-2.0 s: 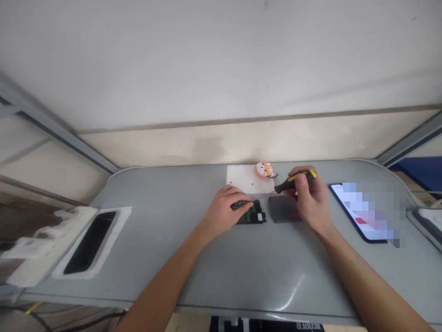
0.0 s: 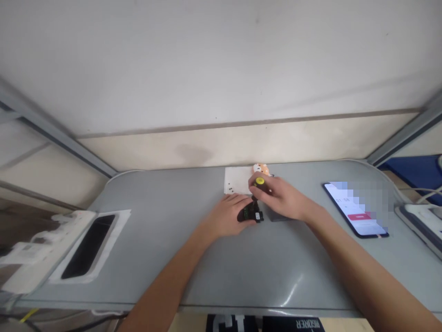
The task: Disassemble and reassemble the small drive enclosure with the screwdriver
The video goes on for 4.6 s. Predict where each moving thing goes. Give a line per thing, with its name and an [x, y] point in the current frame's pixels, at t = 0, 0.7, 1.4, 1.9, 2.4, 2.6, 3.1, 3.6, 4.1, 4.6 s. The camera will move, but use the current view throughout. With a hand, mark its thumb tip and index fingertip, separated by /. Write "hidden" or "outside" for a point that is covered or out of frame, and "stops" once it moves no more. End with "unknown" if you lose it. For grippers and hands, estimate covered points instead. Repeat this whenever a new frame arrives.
black and yellow screwdriver: [258, 189] [270, 188] [269, 184] [269, 186] [267, 188] [273, 188] [274, 184] [273, 184] [274, 183] [270, 184]
left hand: [256, 223]/[258, 204] [255, 223]/[251, 214] [255, 222]/[254, 213] stops
right hand: [253, 190]/[254, 194] [258, 182]/[260, 184] [280, 169]/[267, 177] [280, 169]/[271, 178] [275, 172]/[272, 182] [282, 168]/[274, 178] [286, 163]/[275, 175] [286, 163]/[271, 172] [284, 165]/[271, 175] [282, 167]/[268, 175]

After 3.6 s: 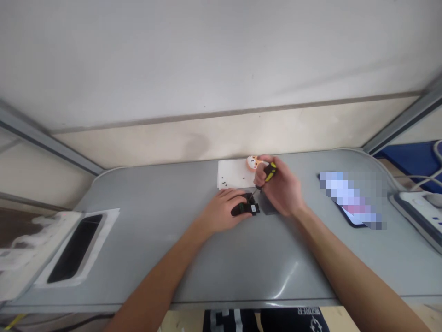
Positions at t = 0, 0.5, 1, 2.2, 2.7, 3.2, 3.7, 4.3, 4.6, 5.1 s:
right hand: [278, 154]/[263, 165] [276, 157]/[263, 168] [274, 158]/[260, 168] [272, 159]/[265, 168] [275, 158]/[259, 169] [268, 163]/[263, 173] [270, 163]/[263, 175] [273, 164]/[261, 178] [272, 164]/[258, 179] [270, 162]/[260, 171]

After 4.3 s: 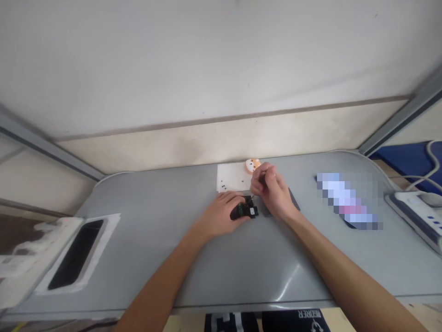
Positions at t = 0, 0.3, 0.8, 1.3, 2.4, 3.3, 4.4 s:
right hand: [269, 167]/[259, 181] [268, 167]/[255, 182] [267, 165]/[258, 175] [267, 166]/[258, 175] [267, 165]/[268, 175] [271, 162]/[268, 172] [271, 161]/[262, 170]

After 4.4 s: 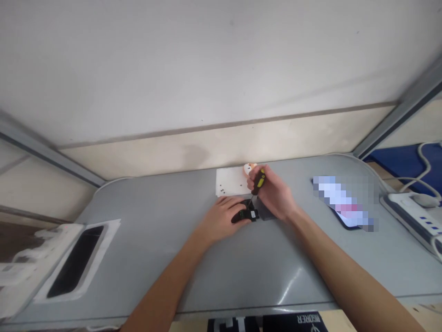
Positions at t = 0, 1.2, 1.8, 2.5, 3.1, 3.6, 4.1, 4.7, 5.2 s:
black and yellow screwdriver: [258, 184] [261, 183] [265, 186] [260, 184] [267, 184] [290, 191] [290, 205] [270, 216] [263, 212]
dark gray enclosure cover: [269, 209] [269, 209] [269, 209] [269, 209] [269, 209] [269, 209] [276, 207] [258, 216] [253, 215]
left hand: [249, 220]/[248, 211] [249, 220]/[249, 211] [249, 221]/[249, 212] [248, 220]/[249, 212] [248, 222]/[250, 212] [234, 222]/[234, 203] [230, 227]/[233, 204] [240, 232]/[239, 203] [243, 231]/[243, 203]
right hand: [267, 166]/[259, 175] [268, 165]/[257, 174] [263, 168]/[267, 177] [269, 164]/[260, 174] [256, 174]/[262, 182] [277, 200]/[272, 184] [285, 212]/[276, 202] [265, 225]/[258, 212] [260, 224]/[251, 211]

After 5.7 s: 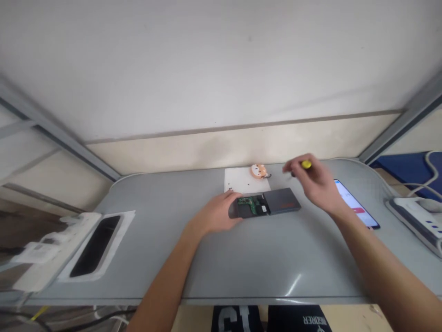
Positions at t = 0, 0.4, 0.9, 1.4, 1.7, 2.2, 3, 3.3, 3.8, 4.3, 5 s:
black and yellow screwdriver: [298, 171] [273, 174] [267, 177] [264, 179] [264, 179] [264, 179] [260, 185] [252, 184] [247, 178] [248, 182] [253, 176]
left hand: [243, 219]/[246, 201] [241, 214]/[247, 198] [239, 197]/[239, 193] [239, 195]/[239, 198] [239, 195]/[239, 197] [240, 195]/[238, 195] [235, 200]/[240, 204] stops
right hand: [296, 169]/[290, 169] [283, 162]/[279, 168] [279, 163]/[273, 171] [278, 164]/[271, 171] [278, 165]/[271, 172] [278, 165]/[270, 171] [264, 174]/[261, 177] [250, 175]/[252, 180] [254, 161]/[243, 163] [252, 164]/[249, 172] [261, 159]/[248, 165]

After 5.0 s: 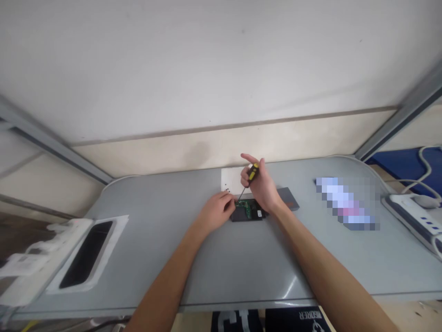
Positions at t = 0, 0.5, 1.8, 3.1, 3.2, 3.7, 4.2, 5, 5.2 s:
black and yellow screwdriver: [250, 177] [245, 181] [244, 183] [275, 194] [283, 202] [277, 212] [277, 184] [254, 185] [256, 183]
dark gray enclosure cover: [285, 199] [285, 199] [285, 199] [274, 203] [277, 204] [267, 210] [260, 211] [252, 205] [253, 204]
left hand: [232, 202]/[238, 205] [233, 202]/[238, 205] [232, 202]/[237, 206] [236, 229]/[238, 199] [237, 227]/[238, 199] [247, 226]/[245, 196] [253, 230]/[253, 201] [242, 212]/[241, 204] [242, 212]/[240, 203]
right hand: [257, 159]/[245, 166] [252, 162]/[245, 169] [250, 166]/[244, 172] [274, 207]/[263, 189] [285, 216]/[269, 194] [279, 220]/[264, 207] [272, 185]/[267, 187] [263, 176]/[257, 183] [267, 174]/[259, 181]

